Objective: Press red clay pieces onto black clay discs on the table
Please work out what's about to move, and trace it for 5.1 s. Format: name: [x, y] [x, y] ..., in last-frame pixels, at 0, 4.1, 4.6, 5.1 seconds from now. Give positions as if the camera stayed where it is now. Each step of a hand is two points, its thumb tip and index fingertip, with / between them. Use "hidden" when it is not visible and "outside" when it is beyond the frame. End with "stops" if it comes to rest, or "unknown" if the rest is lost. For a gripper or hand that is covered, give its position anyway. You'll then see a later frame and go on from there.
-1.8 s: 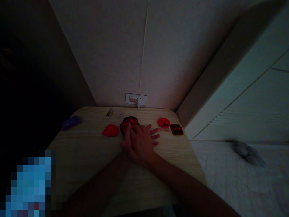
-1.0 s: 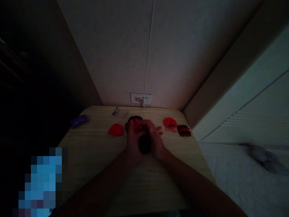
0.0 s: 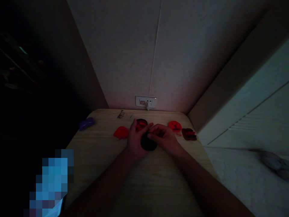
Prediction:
right hand: [148, 135]/[151, 133] [135, 145]/[141, 149] unknown

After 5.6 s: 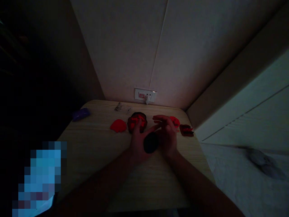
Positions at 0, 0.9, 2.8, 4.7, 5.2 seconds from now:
plain black clay disc: [151, 143] [145, 134] hidden hidden hidden
left hand: [141, 119]/[160, 122] [131, 112]/[148, 111] unknown
right hand: [165, 124]/[156, 118] [144, 133]/[146, 121] [126, 150]/[131, 121] [138, 142]/[137, 120] unknown

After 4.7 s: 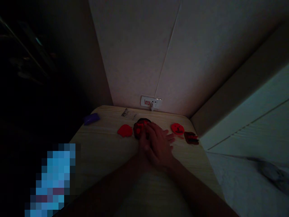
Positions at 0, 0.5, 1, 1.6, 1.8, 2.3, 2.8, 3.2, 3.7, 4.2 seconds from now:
plain black clay disc: hidden hidden [154, 150] [160, 135] [163, 132] [163, 139] stops

